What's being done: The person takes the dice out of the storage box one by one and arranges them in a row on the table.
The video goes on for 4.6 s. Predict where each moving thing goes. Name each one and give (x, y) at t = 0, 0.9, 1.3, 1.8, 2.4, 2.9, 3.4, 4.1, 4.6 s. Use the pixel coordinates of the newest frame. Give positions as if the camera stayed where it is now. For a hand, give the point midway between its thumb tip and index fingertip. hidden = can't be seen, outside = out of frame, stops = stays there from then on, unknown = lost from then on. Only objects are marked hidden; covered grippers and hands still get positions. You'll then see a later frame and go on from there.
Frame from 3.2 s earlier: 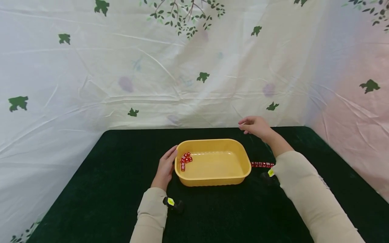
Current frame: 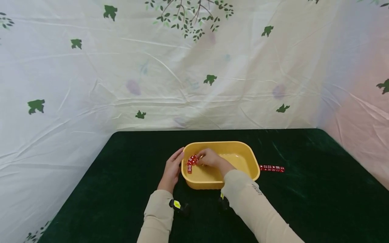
red die with white pips: (198, 161) (206, 144) (215, 136) (240, 134) (274, 147) (286, 160) (286, 167) stops
right hand: (196, 161) (205, 144) (215, 137) (240, 134) (275, 146) (287, 158) (287, 166) (285, 166) (286, 154)

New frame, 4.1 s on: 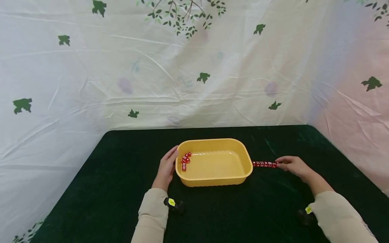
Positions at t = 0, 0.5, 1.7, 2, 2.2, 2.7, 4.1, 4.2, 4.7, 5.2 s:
right hand: (277, 162) (278, 150) (229, 130) (216, 134) (210, 137) (194, 144) (188, 158) (188, 158) (188, 160) (187, 161)

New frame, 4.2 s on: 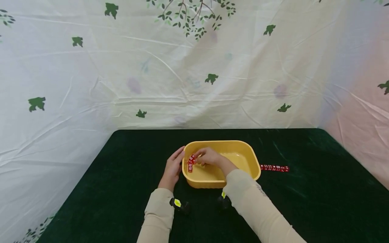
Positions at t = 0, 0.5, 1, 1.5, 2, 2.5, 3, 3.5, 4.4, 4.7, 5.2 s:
red die with white pips: (194, 162) (194, 162) (195, 162) (195, 162) (201, 157) (214, 149) (236, 142) (260, 139) (291, 160) (292, 164) (291, 168)
right hand: (195, 159) (195, 161) (194, 162) (195, 161) (201, 157) (214, 149) (236, 141) (260, 137) (293, 157) (293, 162) (291, 166)

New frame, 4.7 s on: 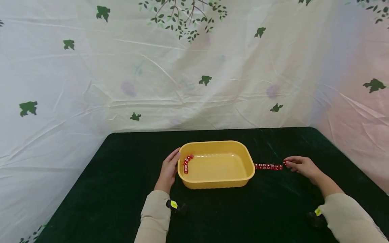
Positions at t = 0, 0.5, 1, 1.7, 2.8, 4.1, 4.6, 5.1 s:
right hand: (286, 161) (284, 164) (283, 164) (287, 157) (269, 127) (217, 133) (202, 146) (189, 160)

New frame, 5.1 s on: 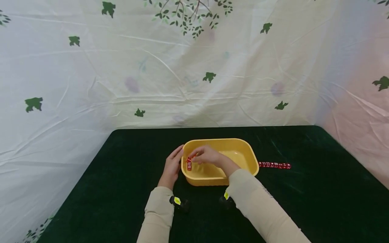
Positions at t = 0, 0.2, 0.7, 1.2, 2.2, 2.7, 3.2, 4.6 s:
red die with white pips: (189, 168) (189, 168) (189, 168) (189, 167) (190, 167) (193, 164) (203, 152) (256, 130)
right hand: (191, 158) (190, 161) (188, 166) (188, 167) (189, 167) (192, 163) (202, 151) (255, 132)

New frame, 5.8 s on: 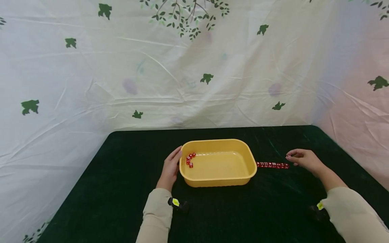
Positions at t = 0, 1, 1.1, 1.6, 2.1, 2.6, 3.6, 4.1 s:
red die with white pips: (288, 157) (291, 166) stops
right hand: (287, 155) (289, 164) (289, 164) (291, 162) (286, 145) (265, 131) (222, 129) (205, 139)

